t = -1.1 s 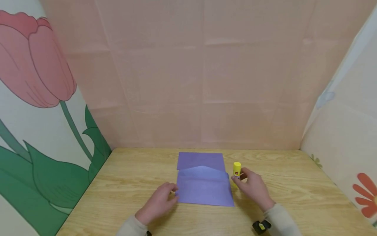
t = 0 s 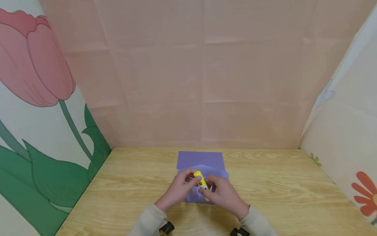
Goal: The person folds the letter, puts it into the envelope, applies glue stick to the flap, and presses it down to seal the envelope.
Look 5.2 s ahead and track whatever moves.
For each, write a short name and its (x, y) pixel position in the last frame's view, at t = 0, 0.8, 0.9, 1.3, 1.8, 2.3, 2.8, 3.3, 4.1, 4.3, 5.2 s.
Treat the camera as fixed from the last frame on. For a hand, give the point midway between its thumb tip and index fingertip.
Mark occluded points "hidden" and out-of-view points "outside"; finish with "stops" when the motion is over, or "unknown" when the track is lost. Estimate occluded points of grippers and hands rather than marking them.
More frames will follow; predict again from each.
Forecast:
yellow glue stick: (203, 186) (200, 182) (201, 183) (202, 180) (201, 177) (195, 171) (186, 170) (181, 169) (184, 173) (184, 173) (198, 175)
yellow glue stick cap: (198, 175) (192, 173) (191, 173) (178, 171) (166, 179) stops
left hand: (208, 176) (203, 174) (201, 173) (187, 172) (172, 181) (191, 197) (195, 207) (195, 206) (195, 206) (195, 207) (205, 207)
right hand: (209, 190) (206, 188) (206, 188) (208, 185) (206, 178) (199, 173) (190, 172) (184, 172) (188, 176) (189, 176) (202, 177)

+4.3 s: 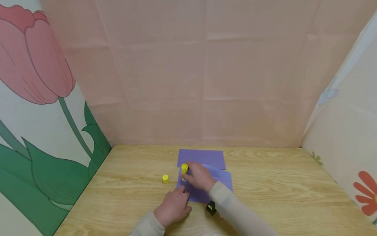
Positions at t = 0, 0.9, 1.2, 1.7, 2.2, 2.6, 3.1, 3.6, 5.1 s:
yellow glue stick: (184, 172) (198, 173) (202, 173) (205, 172) (210, 174) (220, 174) (229, 171) (206, 175) (230, 173)
left hand: (196, 205) (205, 206) stops
right hand: (189, 175) (202, 176) (206, 175) (209, 176) (214, 176) (224, 174) (233, 174) (211, 178) (234, 174)

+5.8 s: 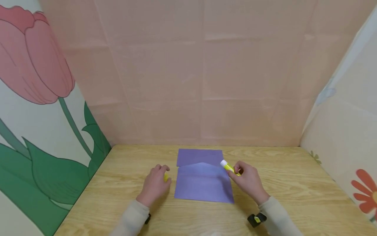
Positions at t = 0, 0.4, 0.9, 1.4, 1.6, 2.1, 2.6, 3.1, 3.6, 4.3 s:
yellow glue stick: (230, 169) (224, 172) (220, 174) (209, 179) (205, 180) (204, 184) (204, 184) (202, 183) (201, 183) (224, 174)
yellow glue stick cap: (166, 177) (165, 176) (168, 175) (185, 175) (189, 177) (192, 176) (195, 177) (195, 175) (195, 174) (224, 165)
left hand: (178, 176) (173, 178) (177, 176) (191, 175) (196, 176) (199, 175) (203, 176) (203, 176) (204, 175) (195, 176)
right hand: (239, 173) (235, 178) (228, 179) (216, 182) (213, 184) (210, 186) (209, 187) (206, 185) (206, 183) (231, 173)

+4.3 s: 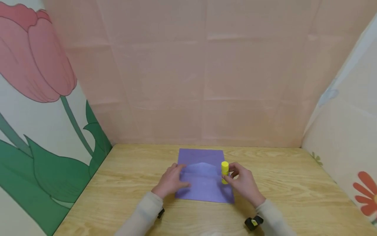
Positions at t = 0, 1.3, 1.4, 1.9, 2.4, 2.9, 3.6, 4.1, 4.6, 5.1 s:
yellow glue stick: (225, 174) (250, 172) stops
yellow glue stick cap: (225, 166) (252, 164) stops
left hand: (196, 176) (193, 178) (193, 178) (194, 178) (194, 180) (194, 182) (193, 186) (200, 188) (201, 189) (194, 188)
right hand: (232, 173) (257, 171) (258, 171) (253, 188) (238, 181) (230, 177) (225, 183) (214, 187) (217, 189) (231, 186)

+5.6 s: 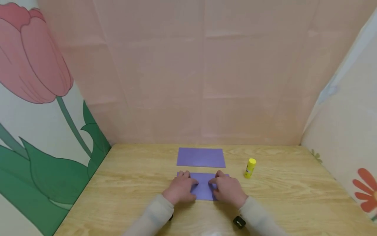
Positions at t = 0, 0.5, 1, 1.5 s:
left hand: (203, 191) (200, 191) (190, 189) unknown
right hand: (220, 187) (220, 189) (231, 186) unknown

